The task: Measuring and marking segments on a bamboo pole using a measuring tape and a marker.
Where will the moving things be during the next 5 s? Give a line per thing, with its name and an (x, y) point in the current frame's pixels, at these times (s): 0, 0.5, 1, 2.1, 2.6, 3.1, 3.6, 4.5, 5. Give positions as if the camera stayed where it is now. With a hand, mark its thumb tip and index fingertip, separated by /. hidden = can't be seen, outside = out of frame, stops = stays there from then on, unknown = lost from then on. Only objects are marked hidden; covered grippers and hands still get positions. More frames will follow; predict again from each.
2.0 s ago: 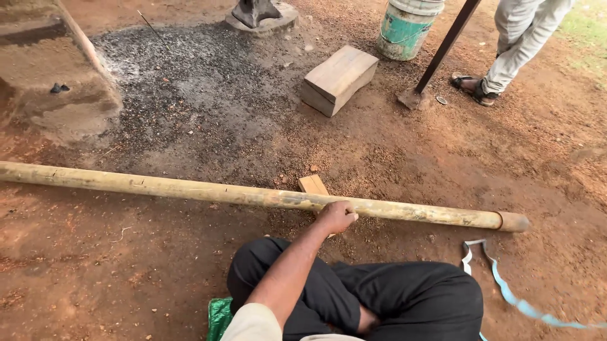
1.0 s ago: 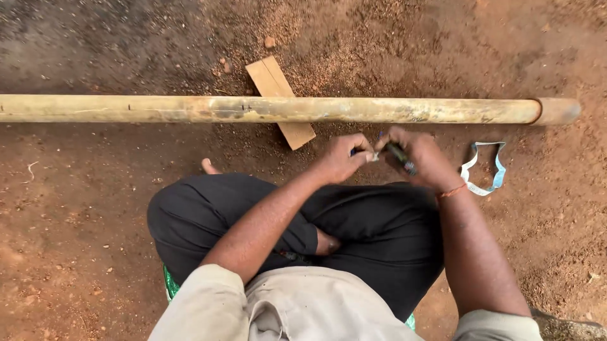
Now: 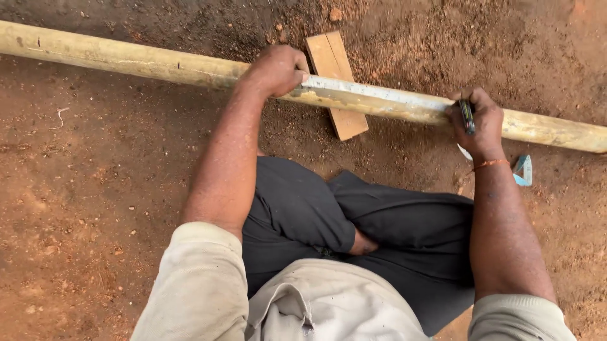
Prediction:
white and blue measuring tape: (398, 97) (415, 94) (414, 96) (536, 131) (545, 127) (550, 128) (545, 128) (580, 142) (572, 139)
black marker with blue tip: (467, 116) (471, 114) (462, 113) (584, 146) (601, 144) (584, 141) (576, 142) outside outside
left hand: (306, 79)/(305, 82) (312, 74)/(310, 75) (304, 77)/(304, 77) (411, 101)/(406, 101) (411, 95)/(408, 96) (403, 94)/(397, 95) (402, 93)/(397, 92) (399, 95)/(393, 93) (393, 92)/(388, 90)
right hand: (449, 110)/(456, 102) (458, 105)/(467, 99) (452, 107)/(462, 101) (565, 139)/(579, 132) (589, 137)/(597, 127) (578, 133)/(589, 125) (568, 134)/(582, 125) outside outside

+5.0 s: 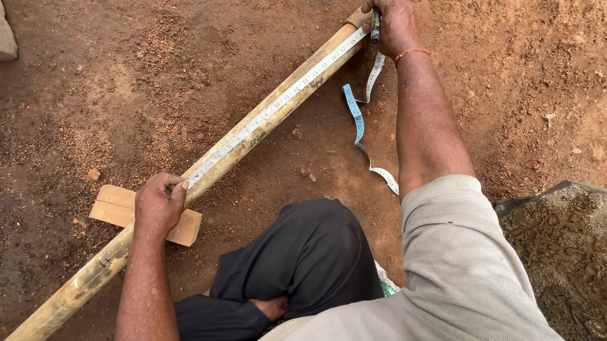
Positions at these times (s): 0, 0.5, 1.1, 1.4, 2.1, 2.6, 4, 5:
white and blue measuring tape: (322, 65) (318, 65) (298, 70) (307, 65) (309, 62) (310, 60) (317, 61) (294, 82)
black marker with blue tip: (376, 26) (373, 22) (255, 113) (271, 97) (271, 90) (273, 88) (271, 88) (278, 126)
left hand: (186, 184)/(183, 186) (186, 184)/(179, 183) (184, 179)/(181, 183) (184, 181)/(183, 184) (184, 178)/(183, 180) (183, 176)/(181, 179) (249, 145)/(246, 123) (248, 150)/(244, 121)
right hand: (371, 21)/(365, 12) outside/(376, 5) (246, 107)/(240, 105) (262, 99)/(256, 96) (260, 87)/(255, 94) (273, 97)/(263, 88) (272, 88)/(259, 83) (262, 127)/(263, 120)

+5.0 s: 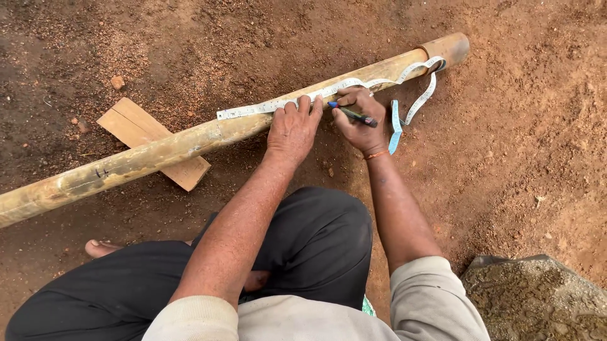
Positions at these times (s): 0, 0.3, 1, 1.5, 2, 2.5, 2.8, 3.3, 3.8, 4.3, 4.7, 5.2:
white and blue measuring tape: (379, 81) (381, 80) (393, 76) (379, 59) (399, 102) (414, 123) (425, 113) (408, 135) (416, 141) (404, 135) (414, 126) (416, 127)
black marker with blue tip: (353, 114) (355, 113) (365, 97) (340, 91) (424, 105) (468, 128) (412, 120) (423, 101) (406, 72) (415, 65) (451, 59) (442, 59)
left hand: (305, 124)/(315, 97) (305, 124)/(316, 96) (302, 121)/(315, 94) (309, 109)/(316, 83) (337, 117)/(331, 115) (353, 131)/(351, 131) (365, 132)/(365, 129) (349, 107)/(350, 107) (339, 90)/(337, 88) (319, 89)/(321, 87) (318, 83)/(319, 78) (324, 94)/(323, 89)
right hand: (337, 108)/(343, 102) (339, 107)/(346, 101) (342, 88)/(349, 78) (342, 96)/(331, 75) (407, 93)/(407, 88) (463, 117)/(465, 112) (395, 113)/(396, 104) (403, 101)/(403, 92) (385, 77)/(390, 63) (392, 72)/(398, 57) (441, 46)/(436, 44) (434, 64)/(437, 43)

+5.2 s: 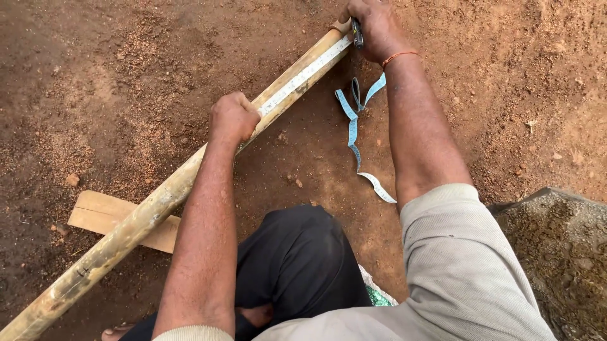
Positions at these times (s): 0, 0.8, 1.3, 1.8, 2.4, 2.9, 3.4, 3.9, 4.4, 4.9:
black marker with blue tip: (357, 32) (354, 32) (352, 35) (346, 37) (366, 21) (365, 28) (366, 28) (354, 56) (343, 68) (368, 54)
right hand: (352, 40)/(343, 21) (354, 42)/(344, 21) (353, 47)/(342, 24) (346, 42)/(338, 23) (351, 20)/(347, 8) (354, 41)/(350, 31) (353, 37)/(349, 31) (345, 49)/(335, 45) (337, 61)/(328, 53) (361, 65)/(346, 49)

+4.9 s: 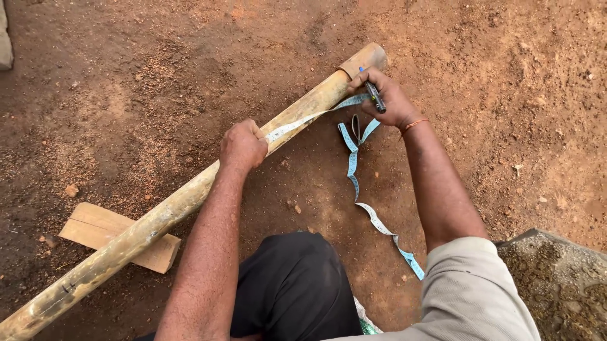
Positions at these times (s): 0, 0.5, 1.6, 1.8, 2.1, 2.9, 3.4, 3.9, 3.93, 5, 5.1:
white and blue measuring tape: (358, 142) (359, 138) (359, 140) (361, 140) (356, 140) (355, 144) (254, 123) (259, 126) (258, 125) (237, 144) (213, 167)
black marker with blue tip: (373, 93) (404, 77) (369, 61) (369, 62) (379, 62) (391, 59) (304, 91) (312, 94) (312, 93) (294, 105) (273, 124)
left hand: (258, 146)/(259, 142) (258, 146)/(258, 142) (262, 144)/(258, 143) (262, 146)/(260, 142) (257, 137)/(262, 133) (265, 146)/(264, 142) (196, 179)/(195, 180) (202, 177)/(199, 178) (202, 176)/(199, 178) (179, 200)/(176, 198) (158, 223)/(152, 220)
right hand: (365, 102)/(353, 88) (380, 79)/(380, 68) (363, 68)/(366, 53) (363, 69)/(368, 53) (377, 52)/(378, 50) (382, 46)/(380, 48) (295, 87)/(293, 80) (307, 75)/(302, 78) (307, 70)/(304, 77) (281, 96)/(282, 97) (263, 122)/(262, 119)

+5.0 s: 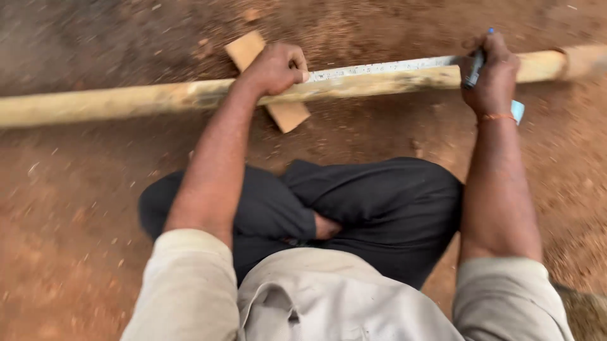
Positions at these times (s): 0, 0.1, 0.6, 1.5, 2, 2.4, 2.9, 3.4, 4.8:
white and blue measuring tape: (417, 64) (386, 71) (325, 79) (325, 79) (578, 162) (554, 225) outside stops
black marker with blue tip: (475, 66) (449, 70) (398, 75) (391, 79) (482, 115) (594, 227) (370, 268) (421, 224) (383, 191)
blue marker cap: hidden hidden hidden hidden (253, 78) (219, 72) (331, 149) (322, 198) (351, 180)
left hand: (304, 80)/(301, 76) (275, 86)/(270, 80) (238, 85)/(235, 84) (230, 90)/(227, 88) (266, 95)/(262, 85) (245, 60)/(246, 63) (329, 117)/(357, 122) (319, 172)/(367, 158) (305, 177)/(330, 186)
right hand: (472, 49)/(471, 51) (441, 61)/(445, 58) (396, 67)/(395, 64) (378, 73)/(382, 61) (490, 89)/(468, 89) (588, 210)/(606, 196) (347, 239)/(357, 244) (387, 229)/(405, 208) (413, 208)/(409, 207)

